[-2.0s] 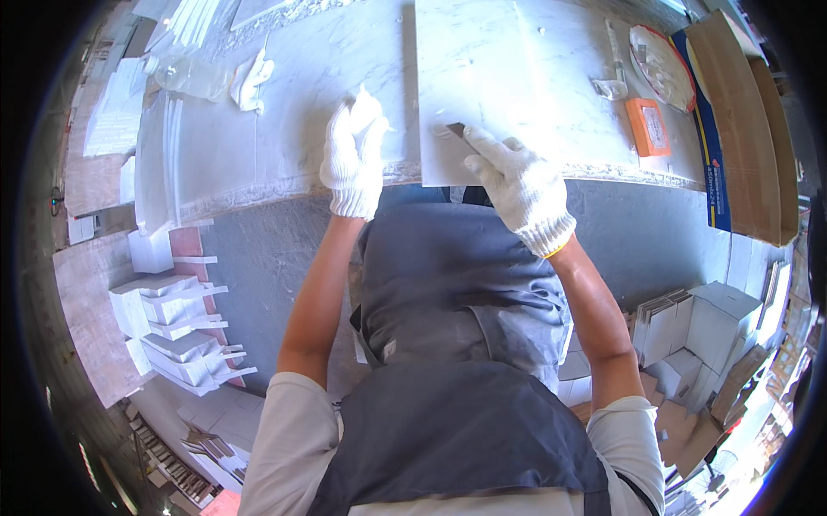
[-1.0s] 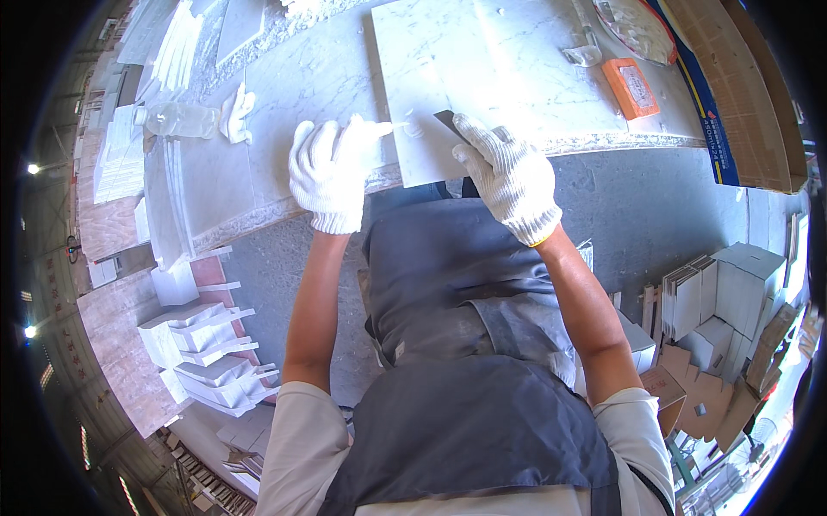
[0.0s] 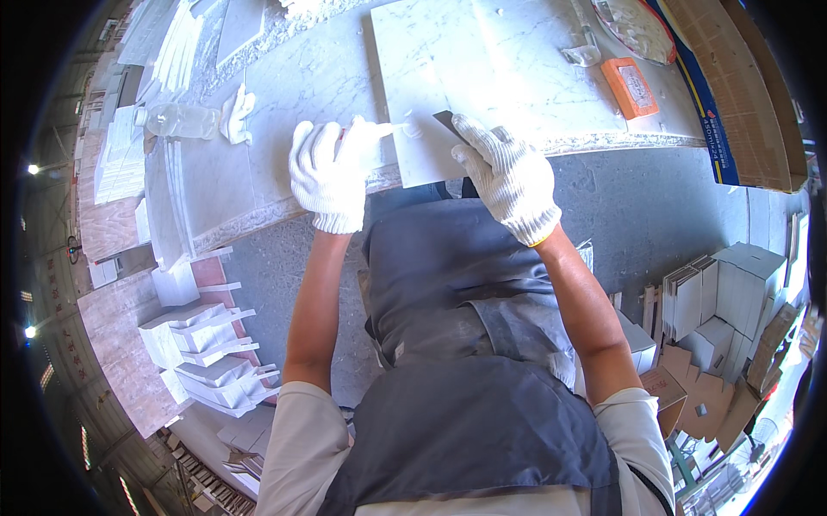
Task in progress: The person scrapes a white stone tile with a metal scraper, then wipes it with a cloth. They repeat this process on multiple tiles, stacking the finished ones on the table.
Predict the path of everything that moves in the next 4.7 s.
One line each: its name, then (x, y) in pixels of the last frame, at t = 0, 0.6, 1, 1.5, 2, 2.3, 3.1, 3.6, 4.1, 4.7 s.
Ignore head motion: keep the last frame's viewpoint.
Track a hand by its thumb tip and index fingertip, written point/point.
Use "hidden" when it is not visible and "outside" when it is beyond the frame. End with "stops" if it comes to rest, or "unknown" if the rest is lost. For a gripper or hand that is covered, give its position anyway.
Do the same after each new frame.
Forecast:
metal scraper blade: (447, 121) (447, 121) (448, 120) (458, 123) (477, 129) (480, 147) (482, 192) (520, 175) (491, 127) (455, 74)
small white squeeze bottle: (366, 134) (365, 134) (364, 133) (319, 85) (319, 85) (317, 86) stops
left hand: (352, 143)/(360, 121) (355, 143)/(360, 121) (352, 141)/(349, 120) (334, 92)/(315, 89) (336, 90)/(307, 81) (331, 95)/(294, 92) (433, 68)/(420, 32) (436, 100)/(431, 68) (452, 136)/(457, 96) (397, 128)/(386, 100)
right hand: (460, 151)/(461, 121) (460, 152)/(460, 121) (460, 153)/(461, 122) (467, 151)/(468, 119) (490, 161)/(493, 118) (493, 179)/(487, 144) (500, 212)/(489, 210) (531, 196)/(518, 188) (553, 175)/(542, 175) (468, 102)/(467, 67)

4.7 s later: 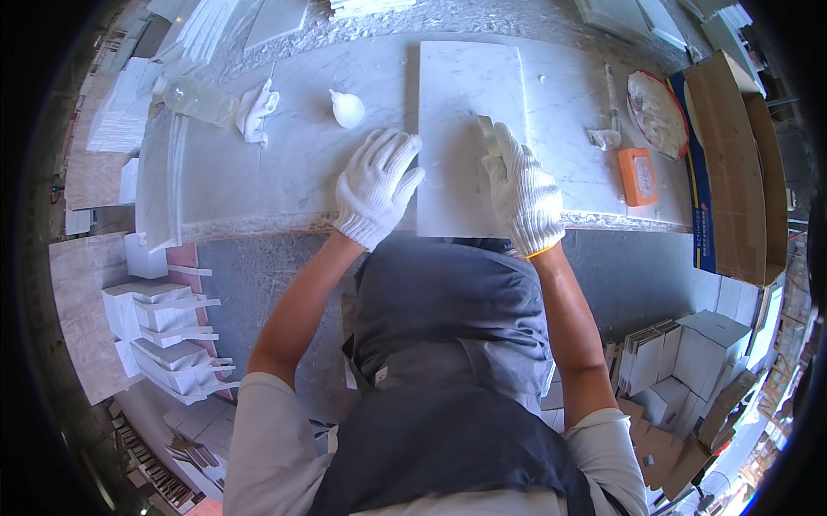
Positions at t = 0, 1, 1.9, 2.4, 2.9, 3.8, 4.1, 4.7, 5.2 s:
metal scraper blade: (487, 133) (475, 124) (476, 127) (479, 121) (511, 159) (443, 167) (450, 173) (425, 165) (433, 163)
left hand: (418, 170)/(415, 140) (423, 173)/(419, 144) (422, 171)/(418, 144) (423, 172)/(420, 146) (431, 178)/(419, 146) (431, 221)/(416, 186) (433, 227)/(417, 190) (439, 229)/(417, 200) (436, 228)/(416, 201)
right hand: (493, 163)/(500, 128) (469, 151)/(476, 115) (469, 143)/(480, 116) (476, 147)/(485, 118) (510, 184)/(521, 150) (449, 200)/(455, 166) (448, 200)/(450, 167) (442, 201)/(439, 167) (444, 190)/(433, 154)

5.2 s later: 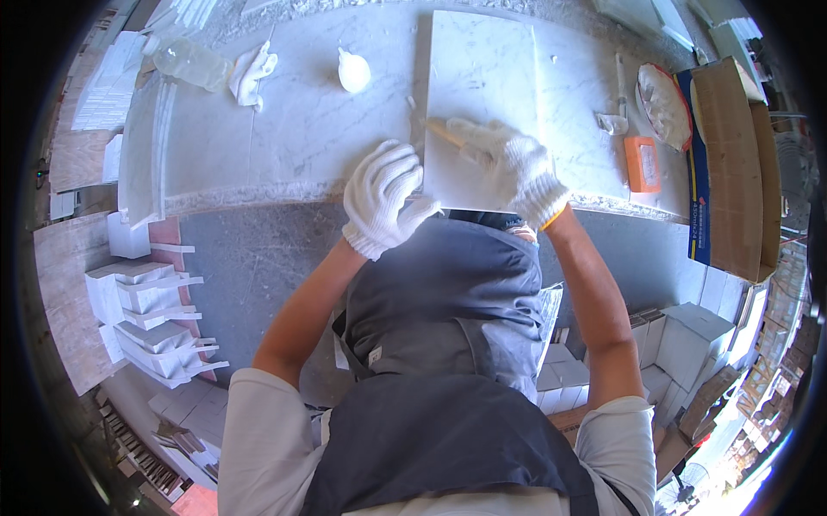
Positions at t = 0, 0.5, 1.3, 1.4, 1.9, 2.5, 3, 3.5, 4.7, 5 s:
metal scraper blade: (443, 132) (437, 122) (434, 148) (438, 131) (444, 144) (441, 168) (572, 227) (557, 207) (571, 237) (586, 248)
left hand: (440, 200)/(421, 171) (436, 197)/(419, 168) (437, 197)/(422, 170) (436, 198)/(420, 170) (436, 198)/(421, 169) (426, 190)/(417, 169) (515, 221)/(520, 170) (518, 222)/(517, 158) outside (471, 7)/outside
right hand: (453, 161)/(445, 122) (448, 175)/(427, 133) (465, 149)/(437, 132) (460, 143)/(431, 124) (463, 152)/(435, 129) (475, 185)/(449, 156) (563, 254)/(569, 229) (553, 240)/(541, 217) (568, 261)/(559, 254) (582, 272)/(572, 262)

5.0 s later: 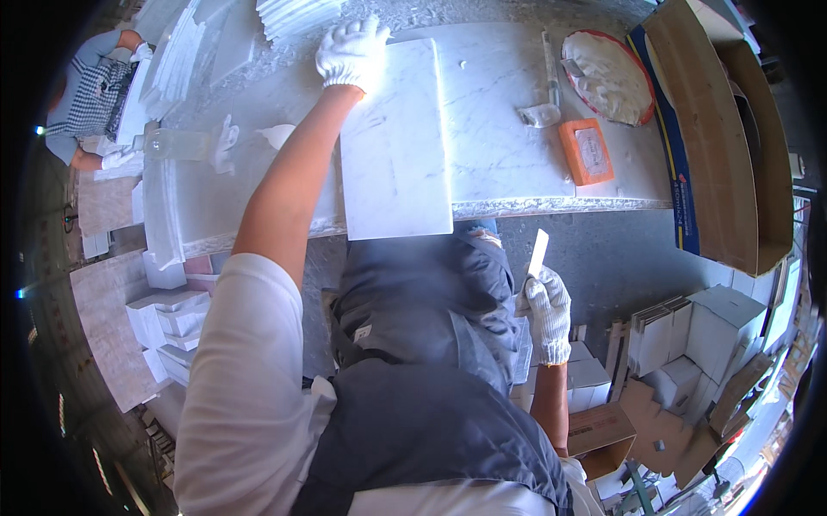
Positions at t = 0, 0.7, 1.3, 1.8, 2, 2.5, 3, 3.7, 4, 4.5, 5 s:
metal scraper blade: (538, 253) (537, 250) (503, 232) (484, 234) (460, 235) (441, 277) (501, 239) (477, 235) (478, 233) (484, 230) (485, 229)
small white cloth: (539, 116) (539, 116) (539, 116) (539, 116) (539, 116) (539, 116) (539, 116) (493, 82) (357, 93) (365, 122) (369, 121)
left hand: (387, 34)/(372, 24) (427, 307)/(438, 287) (443, 244)/(444, 205) (416, 290)/(417, 264) (425, 287)/(415, 254) (430, 263)/(434, 255) (481, 191)/(486, 164) (476, 94)/(482, 87) (351, 110)/(350, 102) (357, 148)/(361, 136) (359, 135)/(365, 126)
right hand: (530, 279)/(526, 268) (521, 280)/(522, 266) (491, 264)/(499, 236) (477, 265)/(492, 233) (460, 268)/(466, 240) (441, 287)/(454, 252) (486, 267)/(487, 255) (464, 260)/(471, 250) (470, 255)/(474, 246) stops

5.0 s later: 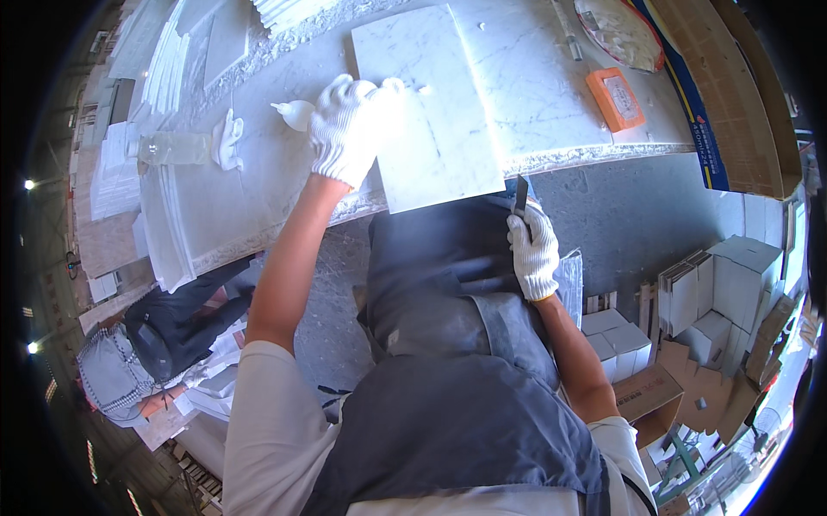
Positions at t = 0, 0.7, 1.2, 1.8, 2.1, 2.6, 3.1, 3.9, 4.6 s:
small white cloth: (392, 90) (380, 128) (404, 182) (470, 162) (476, 167) (474, 150) (422, 76) (500, 259) (375, 46)
left hand: (383, 105)/(388, 96) (382, 153)/(374, 150) (393, 180)/(387, 173) (452, 173)/(448, 154) (457, 186)/(458, 167) (454, 174)/(462, 143) (437, 89)/(433, 73) (471, 262)/(483, 248) (376, 53)/(368, 53)

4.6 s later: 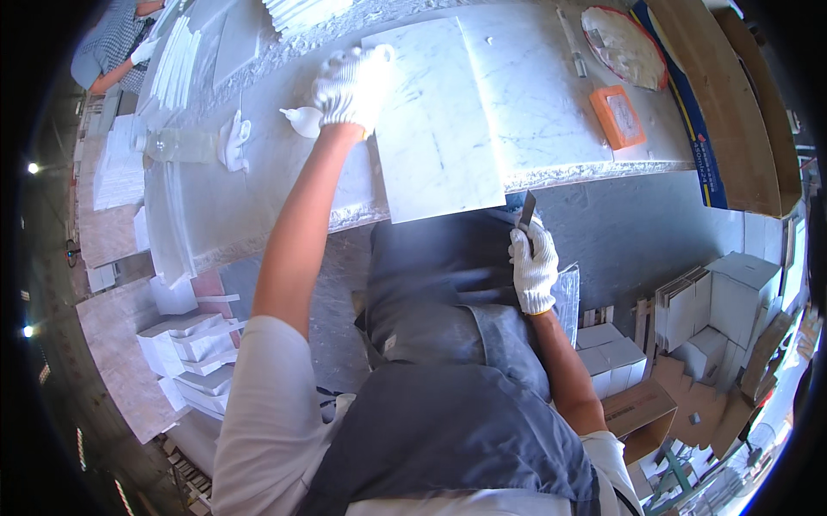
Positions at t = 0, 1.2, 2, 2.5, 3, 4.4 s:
metal scraper blade: (527, 210) (527, 208) (521, 207) (528, 209) (525, 223) (668, 87)
small white cloth: (384, 55) (407, 150) (511, 145) (522, 87) stops
left hand: (385, 63)/(377, 63) (397, 147)/(394, 145) (480, 162)/(483, 148) (492, 110)/(476, 66) (495, 276)/(507, 222) (418, 248)/(417, 234)
right hand: (516, 233)/(518, 223) (516, 233)/(517, 223) (514, 232)/(517, 222) (516, 234)/(516, 222) (540, 239)/(537, 228) (672, 93)/(668, 81)

